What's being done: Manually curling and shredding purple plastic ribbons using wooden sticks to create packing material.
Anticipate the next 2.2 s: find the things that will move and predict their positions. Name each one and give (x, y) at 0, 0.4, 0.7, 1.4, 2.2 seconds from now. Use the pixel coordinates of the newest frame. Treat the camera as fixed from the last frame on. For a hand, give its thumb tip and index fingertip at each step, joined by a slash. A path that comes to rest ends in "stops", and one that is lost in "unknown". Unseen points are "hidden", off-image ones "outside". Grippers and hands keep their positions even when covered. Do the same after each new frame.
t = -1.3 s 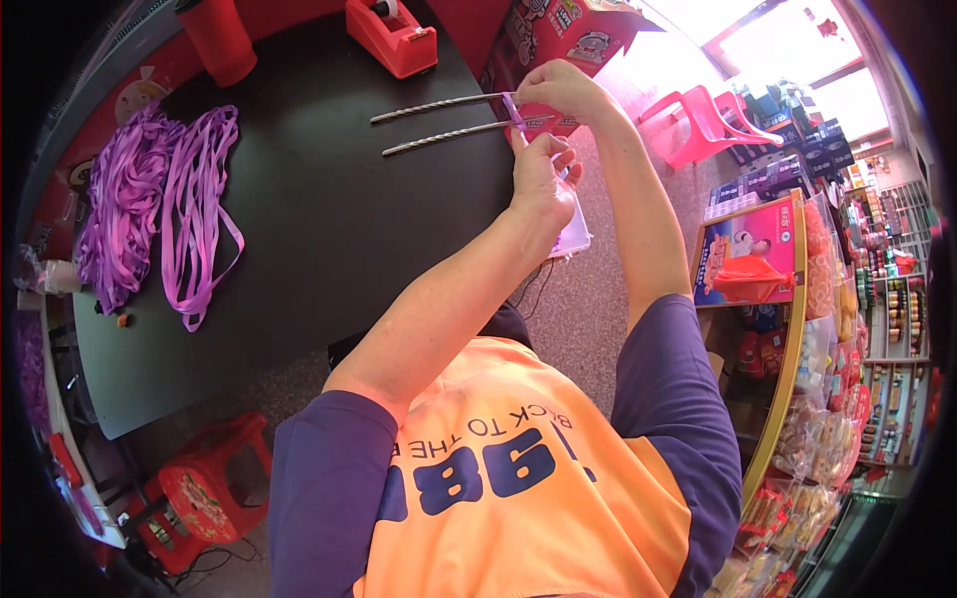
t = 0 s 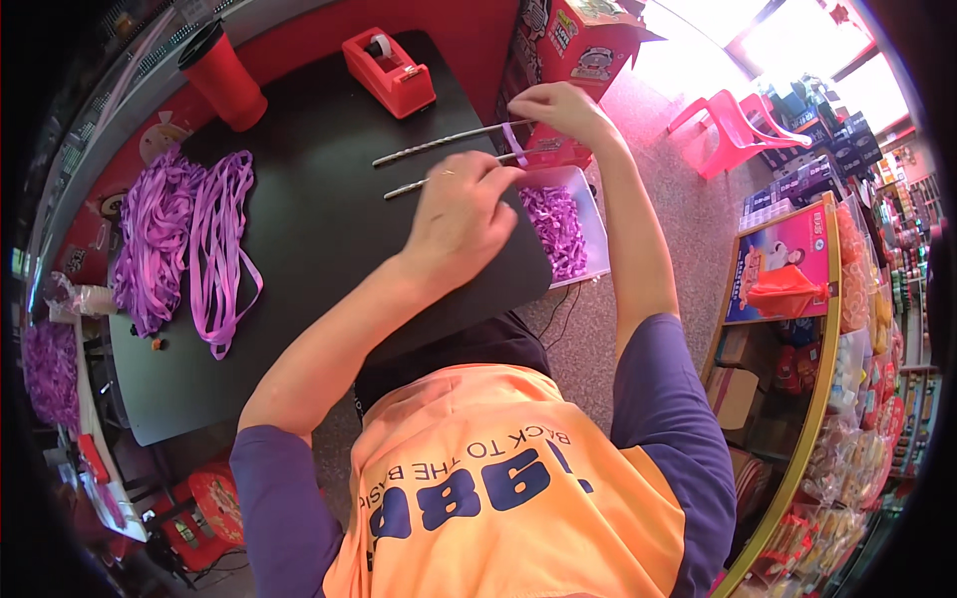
small purple ribbon bow: (514, 144) (517, 150) (586, 187) hidden hidden
left hand: (510, 207)/(519, 168) (498, 218)/(482, 154) (496, 221)/(483, 154) (492, 197)/(488, 152) (250, 198)/(239, 189)
right hand: (516, 106)/(522, 107) (506, 129)/(501, 133) (584, 168)/(584, 174) (566, 242)/(562, 237) (616, 251)/(613, 242)

